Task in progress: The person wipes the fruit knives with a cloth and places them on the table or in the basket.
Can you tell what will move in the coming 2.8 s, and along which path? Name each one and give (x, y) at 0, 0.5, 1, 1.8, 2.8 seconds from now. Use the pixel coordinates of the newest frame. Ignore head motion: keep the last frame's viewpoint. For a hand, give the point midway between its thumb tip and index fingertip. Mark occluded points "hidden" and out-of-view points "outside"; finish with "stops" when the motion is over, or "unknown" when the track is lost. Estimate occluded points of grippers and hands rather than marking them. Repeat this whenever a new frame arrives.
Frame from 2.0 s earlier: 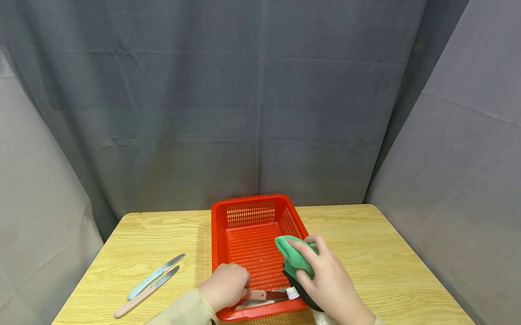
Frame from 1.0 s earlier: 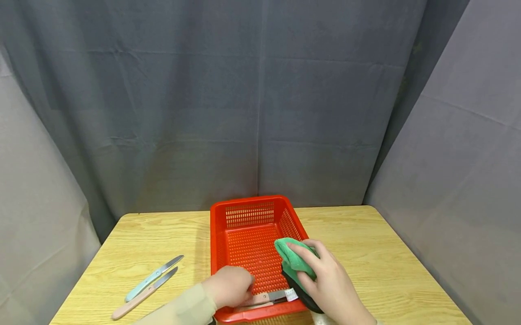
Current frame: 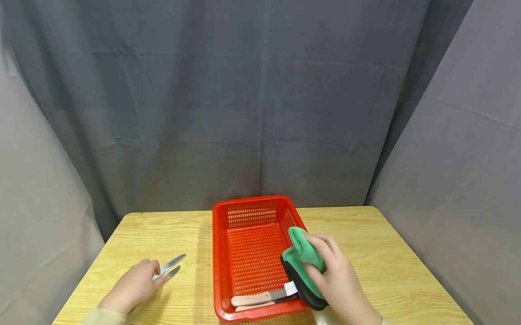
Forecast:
green and black cloth: (303, 262) (306, 261) (308, 262) (311, 261) (286, 249)
pink-handled fruit knife: (160, 283) (151, 288) (150, 290) (151, 265) (222, 251)
left hand: (175, 274) (165, 284) (160, 288) (161, 271) (227, 256)
right hand: (310, 246) (317, 246) (320, 248) (324, 245) (287, 244)

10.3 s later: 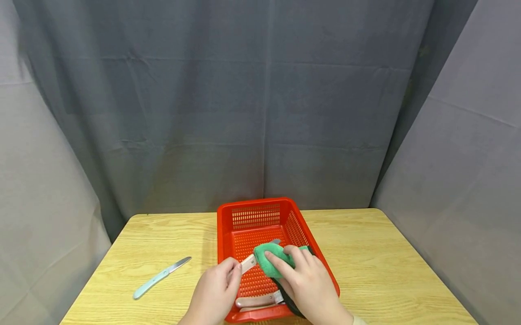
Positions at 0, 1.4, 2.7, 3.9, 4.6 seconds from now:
green and black cloth: (274, 263) (277, 261) (292, 252) stops
pink-handled fruit knife: (248, 263) (250, 262) (250, 262) (265, 291) (263, 293)
left hand: (251, 266) (252, 265) (253, 264) (266, 288) (263, 288)
right hand: (278, 263) (280, 257) (296, 248) stops

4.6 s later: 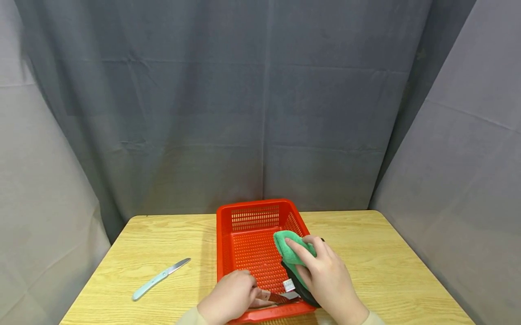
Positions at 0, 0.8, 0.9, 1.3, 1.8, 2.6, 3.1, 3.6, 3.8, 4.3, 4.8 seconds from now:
mint-handled fruit knife: (161, 277) (161, 277) (161, 277) (161, 277) (161, 277) (162, 275) (160, 277) (156, 271) (156, 260) (183, 238) (223, 245)
left hand: (262, 289) (260, 294) (259, 294) (262, 286) (225, 252) (171, 276) (159, 281) (159, 273) (161, 263) (189, 246) (224, 254)

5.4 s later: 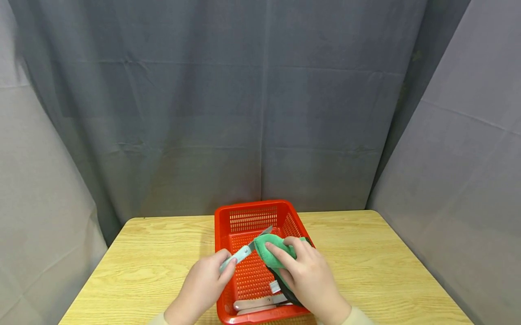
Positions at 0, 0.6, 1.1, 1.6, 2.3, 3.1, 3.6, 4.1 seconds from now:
green and black cloth: (274, 257) (275, 256) (287, 247) (273, 260) (281, 254) (272, 265) (281, 259) (291, 255)
mint-handled fruit knife: (241, 255) (246, 258) (246, 259) stops
left hand: (241, 262) (246, 266) (245, 267) (246, 267) (246, 271) (249, 270) stops
right hand: (279, 254) (280, 253) (292, 244) (278, 258) (286, 252) (279, 263) (287, 256) (294, 249)

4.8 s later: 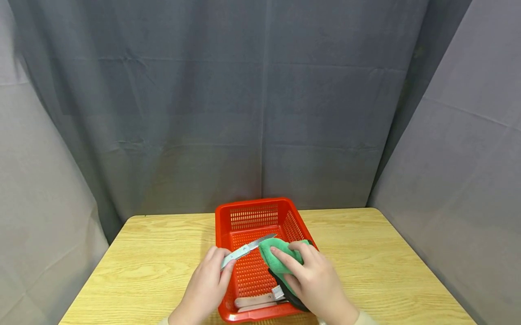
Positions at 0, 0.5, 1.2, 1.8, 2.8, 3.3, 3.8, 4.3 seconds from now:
green and black cloth: (278, 262) (270, 264) (273, 262) (279, 259) (274, 264) (275, 264) (288, 254) (281, 258)
right hand: (284, 255) (275, 262) (280, 258) (284, 256) (280, 261) (281, 261) (293, 251) (287, 255)

